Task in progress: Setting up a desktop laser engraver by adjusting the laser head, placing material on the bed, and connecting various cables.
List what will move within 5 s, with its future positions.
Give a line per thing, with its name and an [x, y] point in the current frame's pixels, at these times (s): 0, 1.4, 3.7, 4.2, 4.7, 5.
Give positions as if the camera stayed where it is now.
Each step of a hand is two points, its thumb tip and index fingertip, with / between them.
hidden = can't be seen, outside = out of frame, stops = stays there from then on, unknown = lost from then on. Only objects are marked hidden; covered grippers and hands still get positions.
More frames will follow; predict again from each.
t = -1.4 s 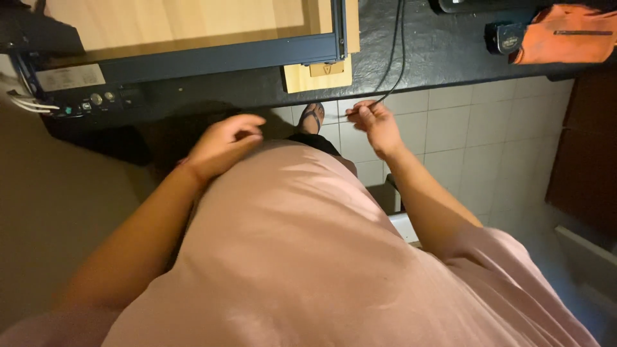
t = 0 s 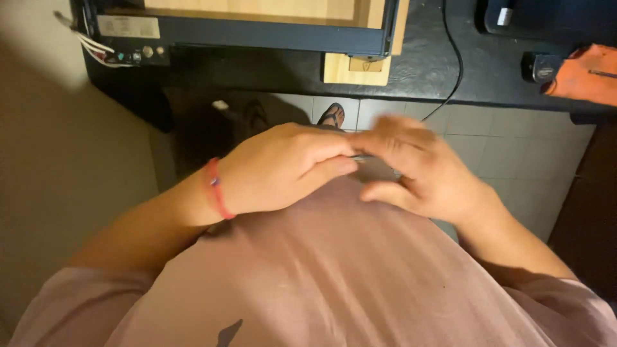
black USB cable: [432, 113] [412, 115] [215, 190] [208, 155] [232, 93] [374, 124]
left hand: [348, 170]/[330, 177] [346, 69]/[331, 82] unknown
right hand: [377, 176]/[365, 132] [388, 61]/[393, 64] [231, 115]/[215, 114] [282, 191]/[259, 161] [402, 112]/[405, 78] [422, 71]/[418, 50]

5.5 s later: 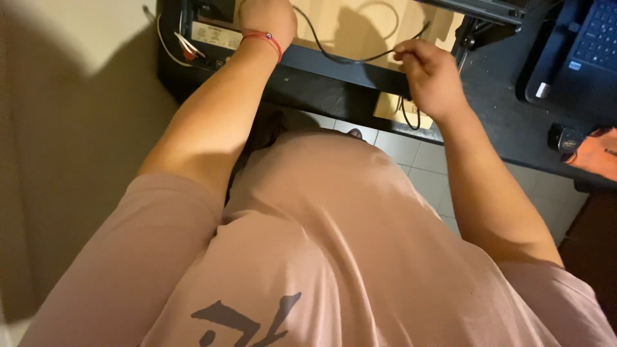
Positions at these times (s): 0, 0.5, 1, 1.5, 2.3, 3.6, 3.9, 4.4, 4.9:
black USB cable: [371, 59] [359, 44] [355, 45] [357, 97] [328, 53] [275, 95] [277, 84] [245, 114] [255, 106]
right hand: [408, 57]/[396, 52] [384, 58]/[370, 57] [392, 64]/[376, 63] [407, 61]/[395, 33] [343, 67]/[331, 53] [477, 81]/[468, 76] [463, 111]/[457, 105] [353, 89]/[345, 92] [377, 107]/[368, 103]

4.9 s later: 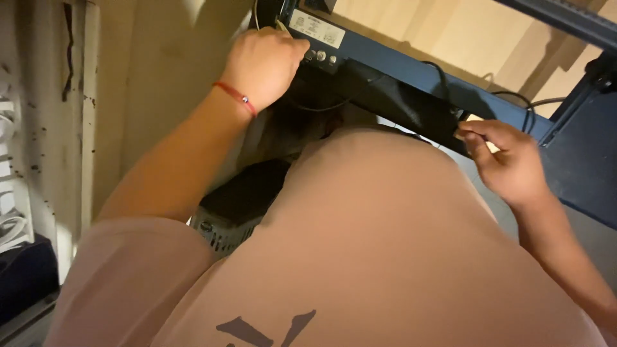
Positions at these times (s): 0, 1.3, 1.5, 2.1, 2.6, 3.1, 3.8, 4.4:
black USB cable: [337, 105] [352, 116] [355, 114] [349, 102] [353, 100] [361, 95] [357, 92] [390, 95]
left hand: [288, 53]/[288, 62] [299, 66]/[288, 69] [300, 75]/[276, 78] [283, 64]/[269, 80] [286, 66]/[276, 60] [302, 65]/[294, 62] [292, 54]/[283, 57] [297, 80]/[295, 117]
right hand: [471, 134]/[462, 127] [496, 152]/[489, 147] [493, 148]/[485, 142] [495, 152]/[488, 145] [530, 163]/[524, 155] [558, 177]/[551, 170] [573, 178]/[567, 171] [604, 193]/[597, 184]

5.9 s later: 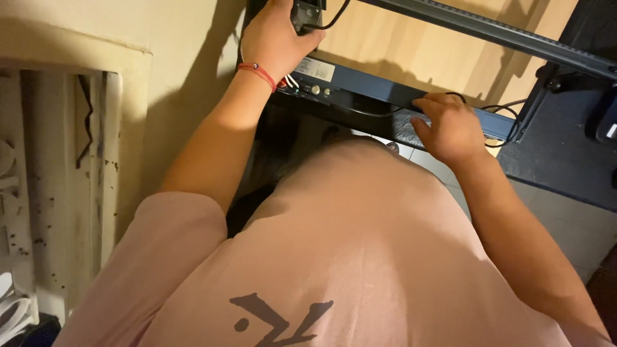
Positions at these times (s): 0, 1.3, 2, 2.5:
left hand: [318, 31]/[300, 7] [322, 136]/[312, 91] [329, 141]/[319, 108] [369, 153]/[370, 123]
right hand: [415, 121]/[416, 103] [413, 119]/[414, 101] [411, 121]/[413, 102] [462, 166]/[464, 147]

